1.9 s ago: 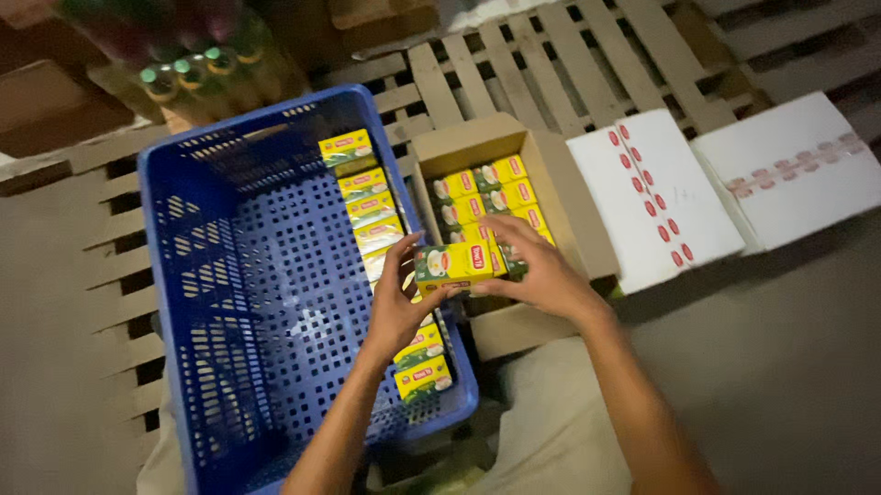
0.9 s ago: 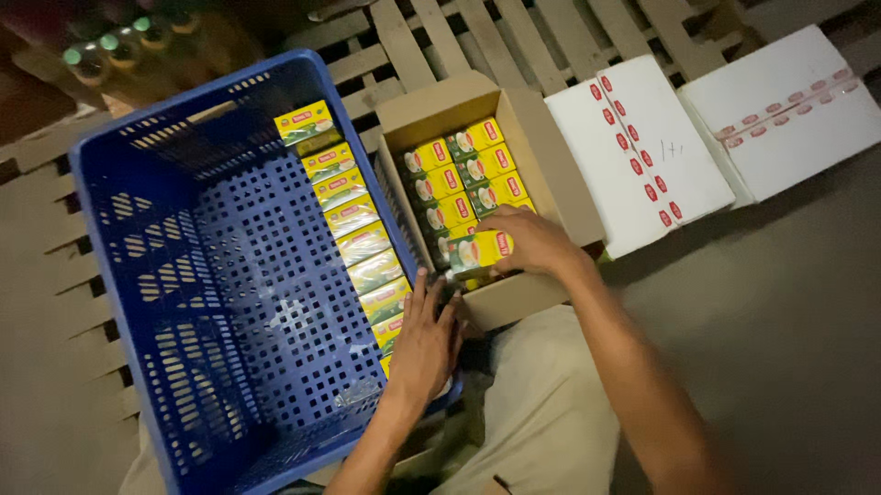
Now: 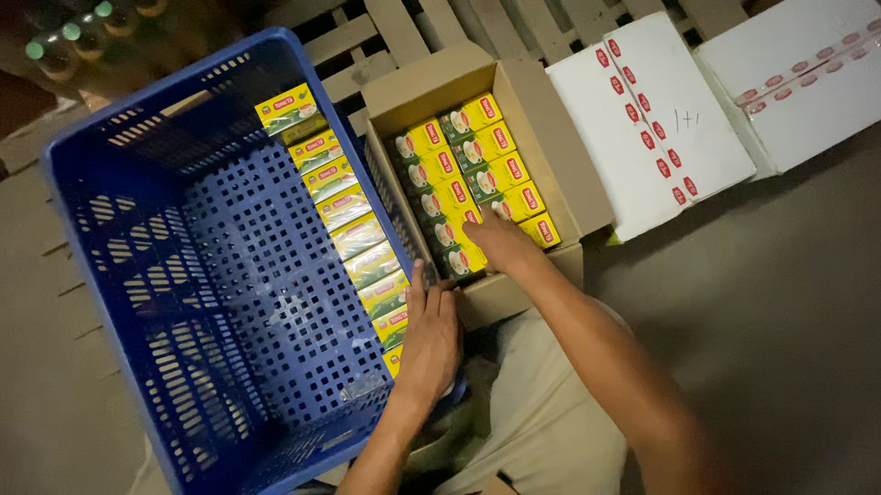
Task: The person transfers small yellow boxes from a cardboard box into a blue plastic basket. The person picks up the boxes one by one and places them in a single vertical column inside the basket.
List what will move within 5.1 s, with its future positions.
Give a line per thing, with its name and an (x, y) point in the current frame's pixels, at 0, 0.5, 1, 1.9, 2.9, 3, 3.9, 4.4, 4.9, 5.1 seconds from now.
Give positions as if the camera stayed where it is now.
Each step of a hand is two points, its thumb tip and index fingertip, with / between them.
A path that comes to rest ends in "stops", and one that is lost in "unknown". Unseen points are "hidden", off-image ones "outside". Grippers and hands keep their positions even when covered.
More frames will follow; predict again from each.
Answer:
yellow and green tea box: (394, 360) (394, 360) (394, 360) (394, 360) (412, 354) (410, 352) (384, 362) (356, 299) (374, 300) (380, 299)
left hand: (450, 322)/(457, 298) (448, 324)/(455, 304) (446, 326)/(456, 305) (360, 320)/(354, 291) (401, 359)/(387, 360) (407, 358)/(392, 354) (376, 363)/(373, 361) (363, 331)/(346, 290) (374, 325)/(347, 272) (374, 319)/(348, 268)
right hand: (494, 263)/(464, 235) (478, 243)/(471, 237) (470, 249)/(470, 240) (477, 267)/(470, 248) (442, 262)/(449, 247) (444, 261)/(452, 246) (452, 261)/(457, 244) (434, 260)/(429, 249) (406, 314)/(396, 255) (409, 323)/(399, 260)

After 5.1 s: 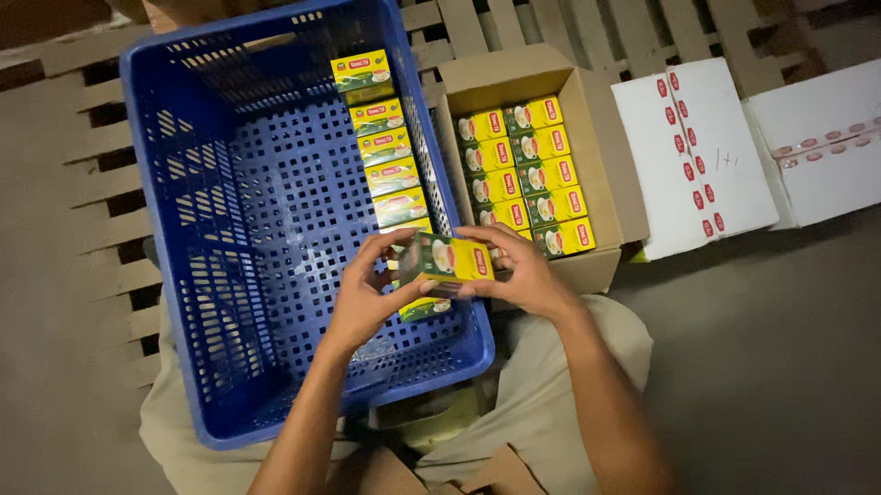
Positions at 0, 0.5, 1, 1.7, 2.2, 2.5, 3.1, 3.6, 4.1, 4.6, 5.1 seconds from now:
yellow and green tea box: (447, 261) (517, 214) (539, 115) (542, 102) stops
left hand: (432, 281)/(414, 229) (473, 260)/(466, 231) (523, 299)/(523, 261) (520, 295)/(522, 265) (522, 297)/(522, 268) (520, 290)/(522, 267) (513, 332)/(510, 288) (403, 283)/(370, 262) (433, 310)/(414, 305) (430, 315)/(413, 309) (427, 310)/(404, 310)
right hand: (459, 294)/(457, 234) (516, 236)/(540, 194) (556, 139)/(550, 92) (558, 124)/(553, 97) (552, 143)/(547, 101) (568, 144)/(548, 99) (502, 233)/(492, 217) (497, 232)/(496, 218) stops

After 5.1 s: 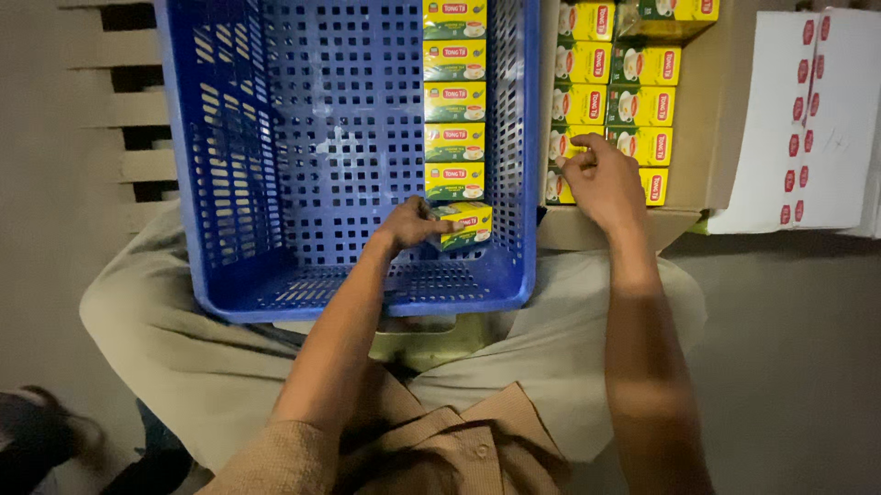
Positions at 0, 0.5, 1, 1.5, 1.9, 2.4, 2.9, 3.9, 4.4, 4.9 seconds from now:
yellow and green tea box: (463, 226) (447, 214) (534, 189) (583, 182) (662, 112) (665, 53) (667, 58) (675, 49) stops
left hand: (459, 227)/(431, 221) (445, 200)/(421, 200) (519, 180)/(492, 166) (502, 139)/(545, 139) (576, 224)/(579, 200) (589, 237)/(588, 219) (585, 237)/(583, 220) (575, 248)/(575, 225) (517, 239)/(533, 208) (443, 182)/(420, 184)
right hand: (566, 161)/(571, 145) (570, 162)/(579, 146) (583, 182)/(567, 118) (581, 197)/(577, 143) (629, 149)/(669, 82) (667, 86)/(678, 26) (669, 89)/(685, 23) (592, 150)/(597, 117) (568, 147)/(570, 136) (568, 136)/(576, 122)

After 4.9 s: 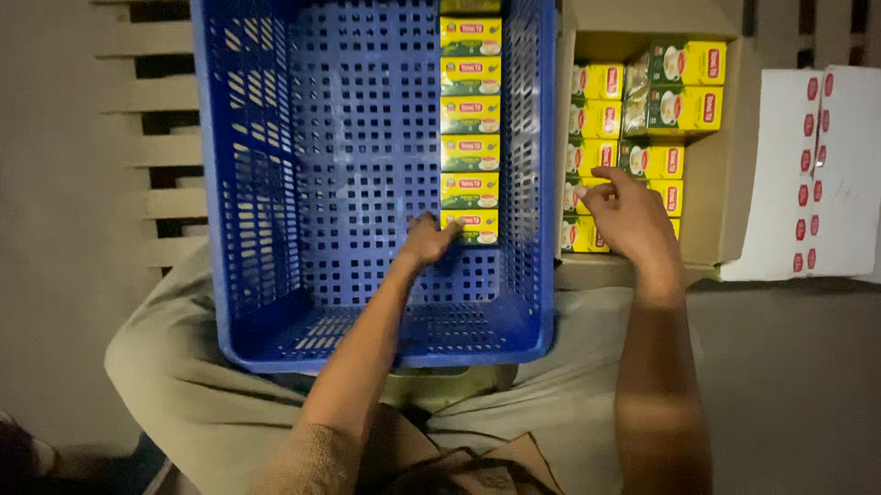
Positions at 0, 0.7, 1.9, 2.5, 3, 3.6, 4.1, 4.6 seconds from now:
yellow and green tea box: (469, 227) (473, 241) (579, 201) (656, 192) (679, 152) (664, 154) (653, 155) (683, 151)
left hand: (459, 223)/(435, 223) (470, 257)/(450, 234) (551, 233)/(542, 162) (587, 255)/(596, 205) (594, 290)/(598, 263) (593, 291)/(612, 258) (594, 293)/(607, 260) (589, 300)/(604, 263)
right hand: (585, 192)/(592, 177) (579, 191)/(594, 177) (575, 237)/(610, 146) (641, 219)/(673, 157) (679, 164)/(684, 119) (639, 186)/(683, 108) (635, 183)/(669, 116) (606, 211)/(602, 204)

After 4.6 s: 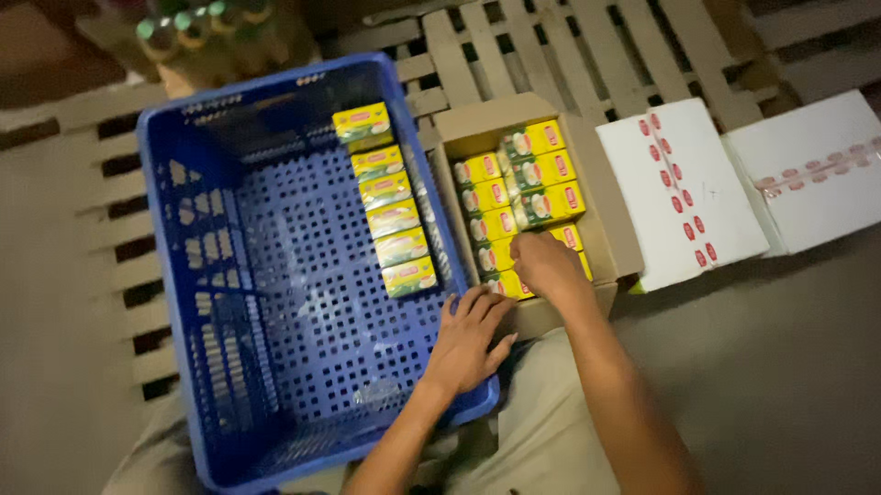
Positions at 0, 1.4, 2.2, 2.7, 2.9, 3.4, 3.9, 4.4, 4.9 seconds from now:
yellow and green tea box: (409, 278) (414, 277) (407, 284) (448, 268) (470, 278) (500, 265) (561, 233) (555, 236) (552, 236)
left hand: (512, 340)/(514, 304) (409, 276)/(376, 275) (413, 301)/(387, 282) (441, 303)/(414, 256) (462, 311)/(437, 261) (486, 297)/(451, 233) (515, 341)/(512, 297) (511, 339)/(507, 289) (516, 338)/(504, 287)
right hand: (517, 262)/(513, 257) (490, 264)/(490, 243) (510, 270)/(504, 244) (466, 299)/(468, 223) (469, 307)/(461, 248) (509, 287)/(502, 237) (572, 247)/(564, 213) (550, 263)/(544, 210) (569, 264)/(549, 207)

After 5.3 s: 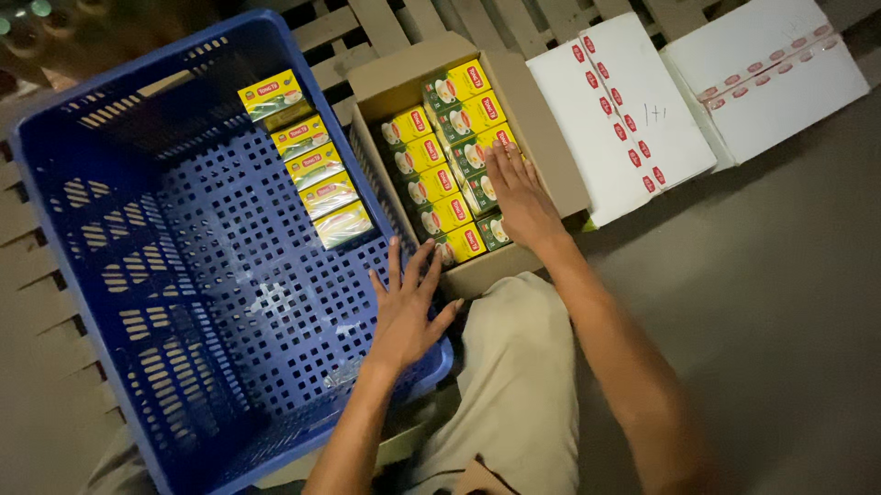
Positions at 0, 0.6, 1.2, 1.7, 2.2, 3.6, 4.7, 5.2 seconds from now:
yellow and green tea box: (343, 224) (343, 224) (350, 228) (346, 231) (357, 235) (391, 247) (512, 214) (511, 219)
left hand: (460, 303)/(443, 252) (395, 300)/(399, 297) (340, 237)/(307, 242) (342, 233)/(314, 240) (365, 242)/(345, 248) (392, 277)/(363, 222) (443, 295)/(441, 279) (444, 298)/(439, 283)
right hand: (510, 217)/(489, 153) (426, 252)/(402, 229) (408, 249)/(395, 240) (396, 239)/(383, 234) (391, 240)/(379, 235) (395, 273)/(384, 214) (526, 232)/(507, 203) (523, 238)/(507, 205)

